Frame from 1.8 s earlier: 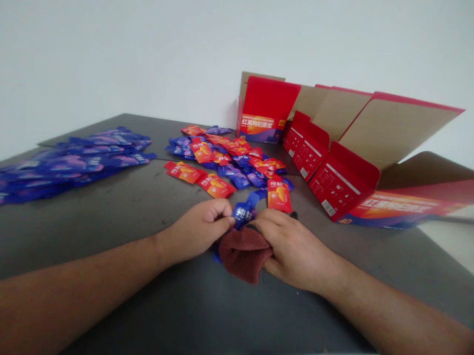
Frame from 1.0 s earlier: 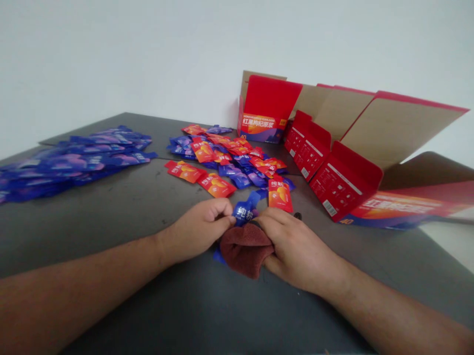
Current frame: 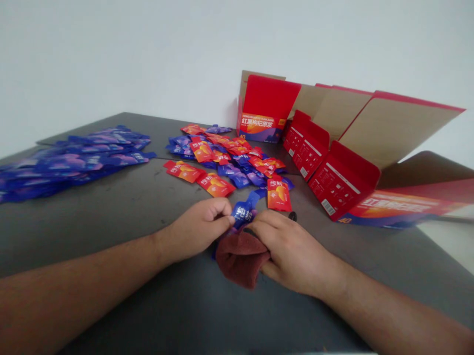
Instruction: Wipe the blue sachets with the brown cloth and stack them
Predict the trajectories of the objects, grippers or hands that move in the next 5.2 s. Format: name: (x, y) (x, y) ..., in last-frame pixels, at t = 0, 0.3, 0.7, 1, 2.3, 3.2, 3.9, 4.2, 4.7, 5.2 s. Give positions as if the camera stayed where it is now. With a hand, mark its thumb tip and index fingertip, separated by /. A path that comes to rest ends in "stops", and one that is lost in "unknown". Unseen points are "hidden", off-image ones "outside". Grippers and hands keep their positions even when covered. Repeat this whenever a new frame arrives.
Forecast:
brown cloth: (242, 258) (244, 253) (243, 255) (248, 241) (249, 237) (249, 238) (248, 241) (246, 244) (244, 253) (241, 273)
right hand: (257, 247)/(250, 237) (258, 245)/(251, 237) (258, 245)/(253, 236) (261, 242)/(257, 234) (262, 239)/(259, 233) (262, 240)/(259, 233) (260, 244)/(255, 235) (259, 246)/(252, 237) (256, 250)/(250, 242) (253, 255)/(247, 248)

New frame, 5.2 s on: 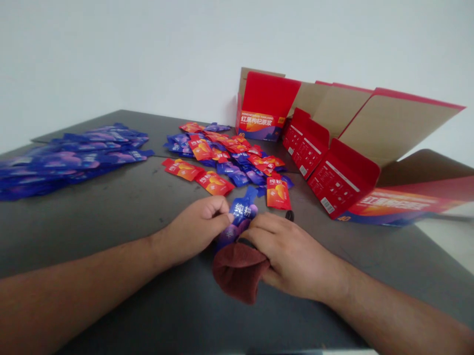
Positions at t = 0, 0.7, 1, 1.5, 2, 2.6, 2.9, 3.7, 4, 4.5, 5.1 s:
brown cloth: (240, 271) (241, 269) (243, 253) (242, 261) (248, 238) (245, 247) (242, 264) (244, 250) (243, 262) (248, 239) (244, 255)
right hand: (252, 254)/(247, 246) (251, 253)/(246, 244) (254, 248)/(249, 239) (253, 250)/(247, 241) (259, 241)/(255, 233) (258, 245)/(253, 236) (254, 250)/(248, 241) (257, 247)/(251, 237) (256, 249)/(249, 240) (259, 242)/(256, 234) (257, 247)/(250, 239)

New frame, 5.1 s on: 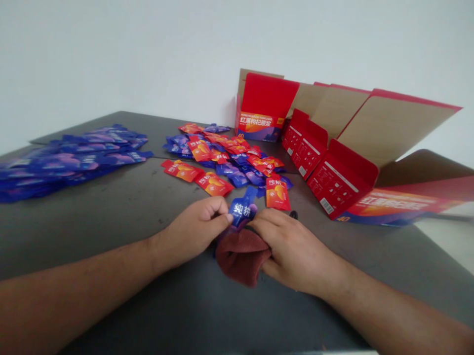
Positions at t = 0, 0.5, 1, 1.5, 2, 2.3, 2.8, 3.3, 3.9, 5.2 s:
blue sachet: (235, 226) (234, 228) (233, 241) (235, 245) (235, 247) (232, 252) (235, 246) (232, 252) (234, 249) (234, 247)
brown cloth: (243, 256) (247, 240) (251, 236) (259, 219) (255, 224) (251, 235) (259, 218) (251, 234) (254, 228) (256, 223)
left hand: (232, 216)/(224, 224) (231, 216)/(223, 225) (235, 226)/(234, 233) (234, 230)/(228, 238) (237, 232)/(235, 238) (238, 233)/(241, 237) (234, 231)/(231, 238) (237, 233)/(241, 237) stops
right hand: (256, 249)/(249, 240) (259, 243)/(255, 236) (264, 235)/(265, 231) (264, 230)/(266, 224) (263, 233)/(263, 227) (262, 236)/(263, 230) (266, 229)/(267, 224) (263, 234)/(265, 229) stops

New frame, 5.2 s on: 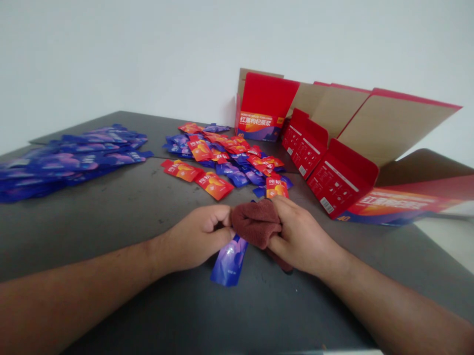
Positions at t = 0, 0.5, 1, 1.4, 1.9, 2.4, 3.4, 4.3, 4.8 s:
brown cloth: (256, 223) (255, 225) (255, 226) (252, 233) (256, 222) (252, 232) (252, 233) (258, 219) (252, 233)
left hand: (236, 232)/(242, 235) (237, 232)/(240, 236) (237, 232)/(242, 236) (238, 232)/(244, 235) (236, 232)/(243, 235) (236, 233)/(241, 236) (236, 233)/(239, 238) (233, 232)/(232, 239) (234, 233)/(243, 235)

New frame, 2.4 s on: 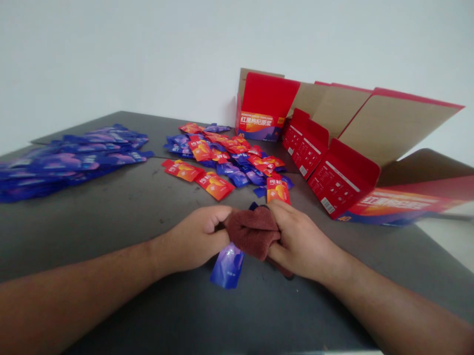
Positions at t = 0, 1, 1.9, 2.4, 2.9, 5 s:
brown cloth: (253, 232) (253, 233) (259, 219) (253, 233) (258, 221) (277, 228)
left hand: (237, 232)/(242, 236) (236, 233)/(240, 238) (234, 231)/(233, 238) (235, 233)/(244, 235) (235, 231)/(241, 235) unknown
right hand: (265, 235)/(265, 228) (265, 234)/(264, 228) (267, 229)/(266, 222) (266, 235)/(265, 229) (267, 231)/(265, 224) (268, 228)/(264, 216)

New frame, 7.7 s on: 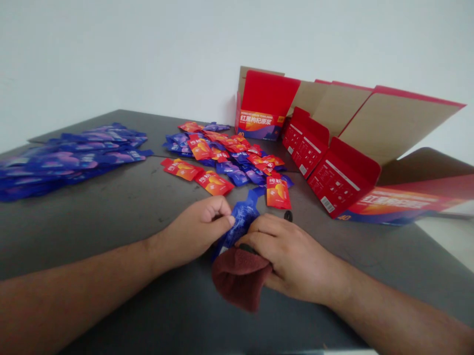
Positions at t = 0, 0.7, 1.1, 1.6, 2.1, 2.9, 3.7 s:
brown cloth: (241, 277) (243, 266) (248, 246) (251, 242) (250, 239) (250, 245) (253, 235)
right hand: (254, 255)/(243, 245) (256, 249)/(249, 239) (258, 244)/(252, 236) (261, 241)/(258, 233) stops

